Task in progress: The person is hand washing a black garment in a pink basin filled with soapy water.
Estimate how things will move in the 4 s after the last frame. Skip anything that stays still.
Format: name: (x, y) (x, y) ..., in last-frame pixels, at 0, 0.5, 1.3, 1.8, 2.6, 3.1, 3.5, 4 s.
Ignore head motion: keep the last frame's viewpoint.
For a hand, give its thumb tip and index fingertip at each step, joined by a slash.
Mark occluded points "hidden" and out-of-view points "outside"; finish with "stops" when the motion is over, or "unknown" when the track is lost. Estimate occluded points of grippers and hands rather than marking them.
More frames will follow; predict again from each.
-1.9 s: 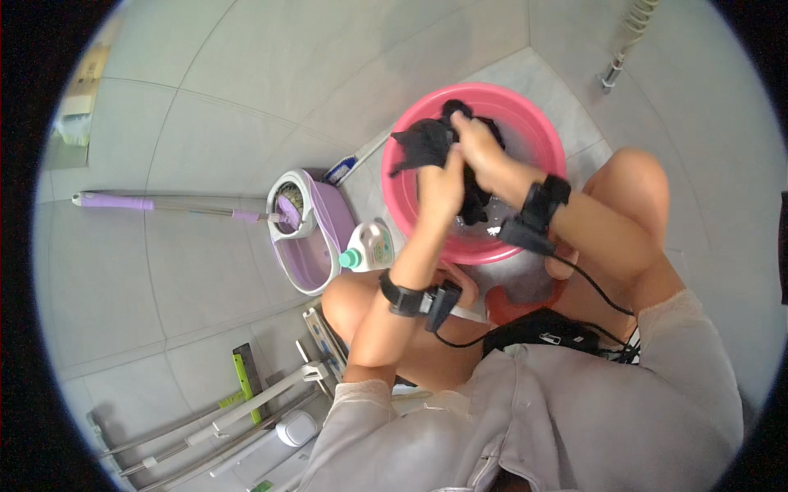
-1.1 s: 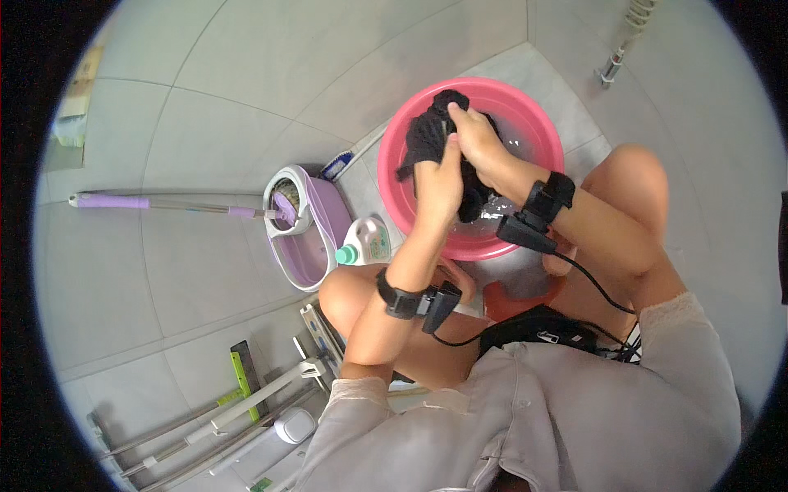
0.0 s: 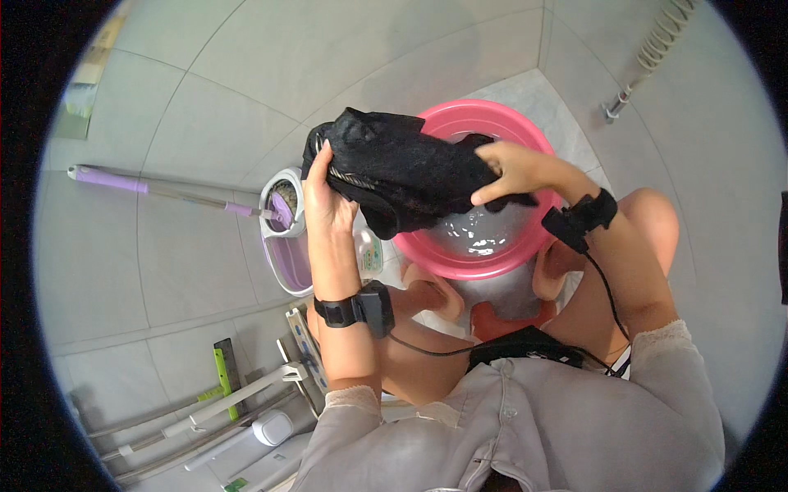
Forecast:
black garment: (411, 170) (428, 178) (456, 198) (419, 181) (444, 169) (450, 164) (456, 191) (450, 183)
left hand: (326, 142)/(340, 130) (363, 171)/(353, 168) (440, 184)/(429, 155) (374, 156)/(377, 157) (472, 165)/(457, 168) (466, 154)/(456, 163) (451, 152)/(445, 162) (413, 145)/(414, 151)
right hand: (482, 201)/(472, 186) (483, 124)/(473, 122) (445, 126)/(450, 134) (446, 140)/(446, 140) (463, 131)/(450, 140) (472, 133)/(457, 146) (461, 145)/(450, 155) (449, 125)/(443, 134)

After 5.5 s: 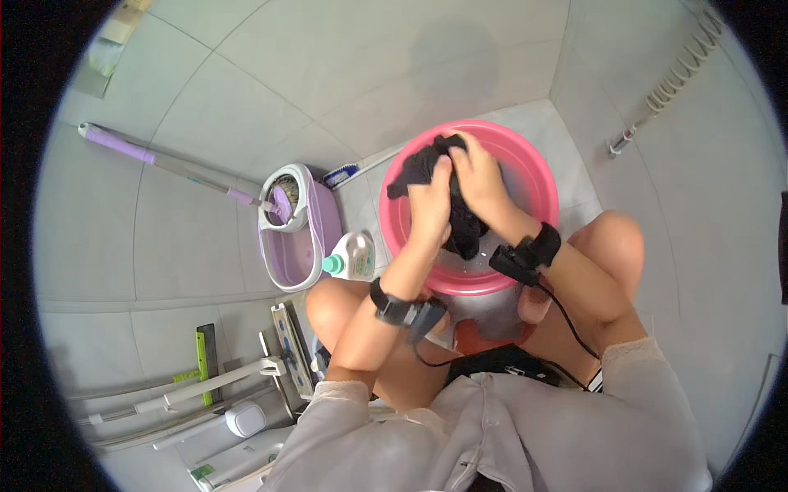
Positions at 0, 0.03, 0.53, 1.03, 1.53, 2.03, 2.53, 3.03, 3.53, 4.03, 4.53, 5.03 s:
black garment: (456, 203) (447, 212) (456, 212) (441, 218) (449, 186) (432, 227) (449, 211) (452, 215) (446, 181) (433, 188) (440, 184) (437, 195)
left hand: (435, 162)/(434, 152) (433, 160)/(431, 150) (442, 172)/(445, 163) (429, 177)/(433, 165) (394, 166)/(406, 164) (413, 164)/(426, 166) (439, 166)/(445, 164) (444, 180)/(443, 177) (394, 160)/(409, 162) (363, 163)/(388, 153) (361, 171)/(385, 154) (376, 172)/(397, 156)
right hand: (446, 164)/(442, 141) (442, 164)/(440, 140) (450, 163)/(440, 144) (429, 182)/(424, 154) (411, 211)/(402, 183) (427, 182)/(425, 152) (452, 161)/(451, 143) (445, 165)/(443, 152) (489, 123)/(467, 133) (511, 132)/(486, 140) (505, 147)/(488, 130) (481, 141)/(457, 152)

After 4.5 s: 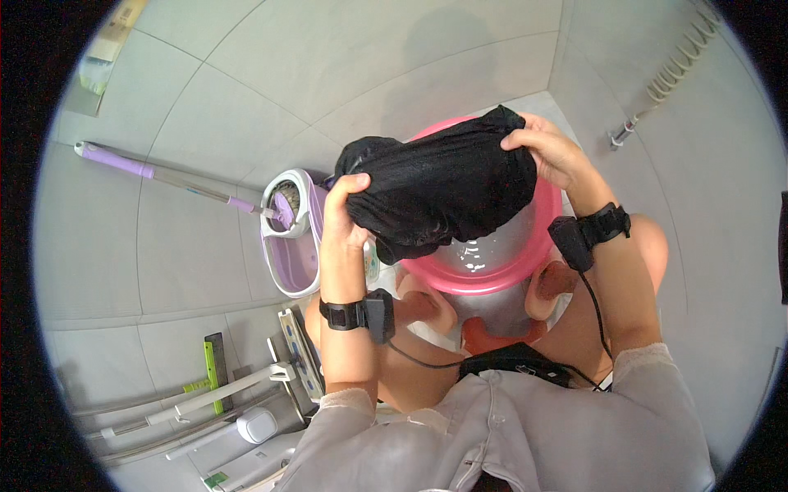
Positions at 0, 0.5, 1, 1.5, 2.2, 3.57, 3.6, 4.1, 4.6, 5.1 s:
black garment: (441, 187) (439, 197) (433, 209) (454, 209) (429, 214) (441, 198) (433, 195) (448, 187) (458, 192) (438, 165)
left hand: (360, 177)/(384, 158) (375, 177)/(396, 159) (417, 175)/(424, 173) (446, 185)/(442, 168) (424, 180)/(423, 167) (435, 164)/(430, 150) (425, 162)/(420, 149) (427, 156)/(437, 139) (421, 158)/(418, 149) (466, 158)/(453, 146)
right hand: (507, 146)/(489, 129) (481, 140)/(457, 153) (424, 198)/(431, 169) (450, 139)/(439, 163) (427, 185)/(425, 166) (458, 182)/(444, 176) (453, 191)/(443, 177) (446, 215)/(447, 189) (492, 161)/(492, 166) (469, 157)/(457, 155)

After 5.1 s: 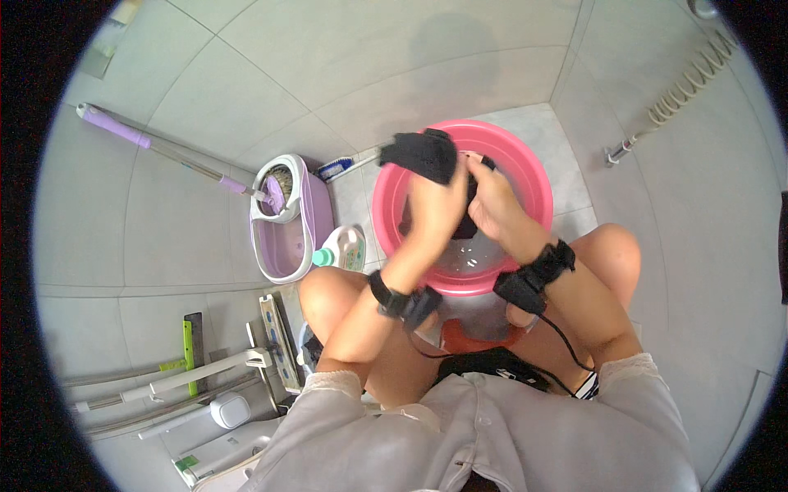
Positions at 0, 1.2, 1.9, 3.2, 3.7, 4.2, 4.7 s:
black garment: (436, 162) (433, 185) (446, 197) (446, 180) (457, 201) (453, 177) (452, 178)
left hand: (464, 159)/(453, 146) (415, 152)/(416, 156) (443, 155)/(437, 158) (467, 177)/(460, 170) (454, 170)/(448, 161) (437, 161)/(433, 156) (409, 141)/(409, 136)
right hand: (466, 158)/(455, 155) (420, 190)/(434, 144) (471, 159)/(454, 156) (469, 163)/(451, 167) (459, 172)/(441, 174) (452, 172)/(436, 175) (489, 128)/(466, 133)

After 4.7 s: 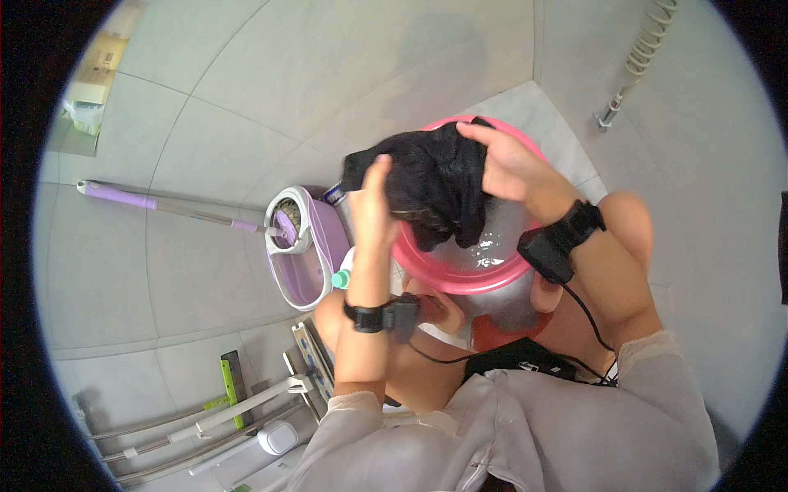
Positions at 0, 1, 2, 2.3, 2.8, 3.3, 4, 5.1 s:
black garment: (436, 182) (416, 198) (446, 198) (439, 211) (436, 208) (426, 209) (417, 213) (412, 217)
left hand: (387, 156)/(387, 151) (367, 169)/(381, 159) (410, 164)/(419, 164) (424, 166)/(431, 164) (415, 167)/(418, 164) (407, 168)/(411, 167) (403, 173)/(410, 176) (409, 179)/(415, 179)
right hand: (460, 124)/(438, 135) (453, 134)/(423, 146) (437, 122)/(454, 124) (423, 174)/(433, 159) (434, 162)/(443, 157) (422, 169)/(431, 159) (417, 224)/(416, 208) (421, 220)/(402, 191)

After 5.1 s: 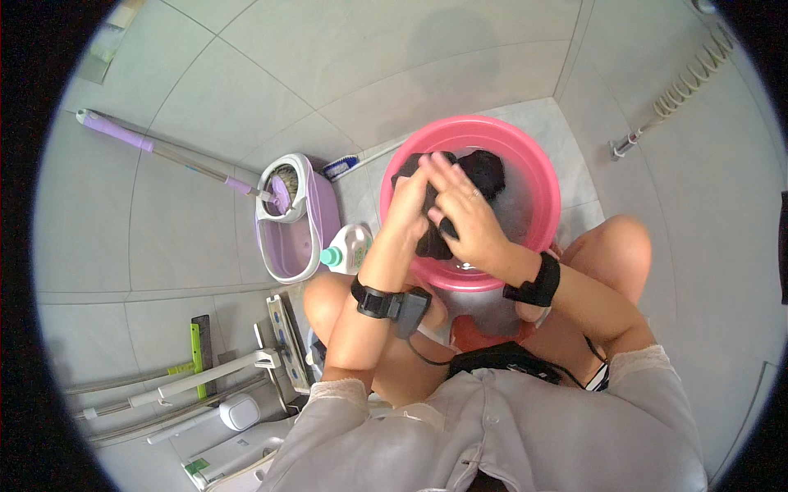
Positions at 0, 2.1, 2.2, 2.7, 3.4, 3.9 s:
black garment: (433, 202) (448, 182) (460, 174) (459, 156) (456, 184) (462, 152)
left hand: (435, 163)/(441, 164) (361, 135)/(366, 137) (379, 141)/(369, 138) (327, 142)/(333, 134) (389, 147)/(416, 147) (374, 154)/(402, 138)
right hand: (444, 206)/(433, 172) (533, 153)/(529, 151) (559, 117)/(550, 116) (621, 95)/(599, 91) (494, 145)/(475, 142) (539, 126)/(522, 117)

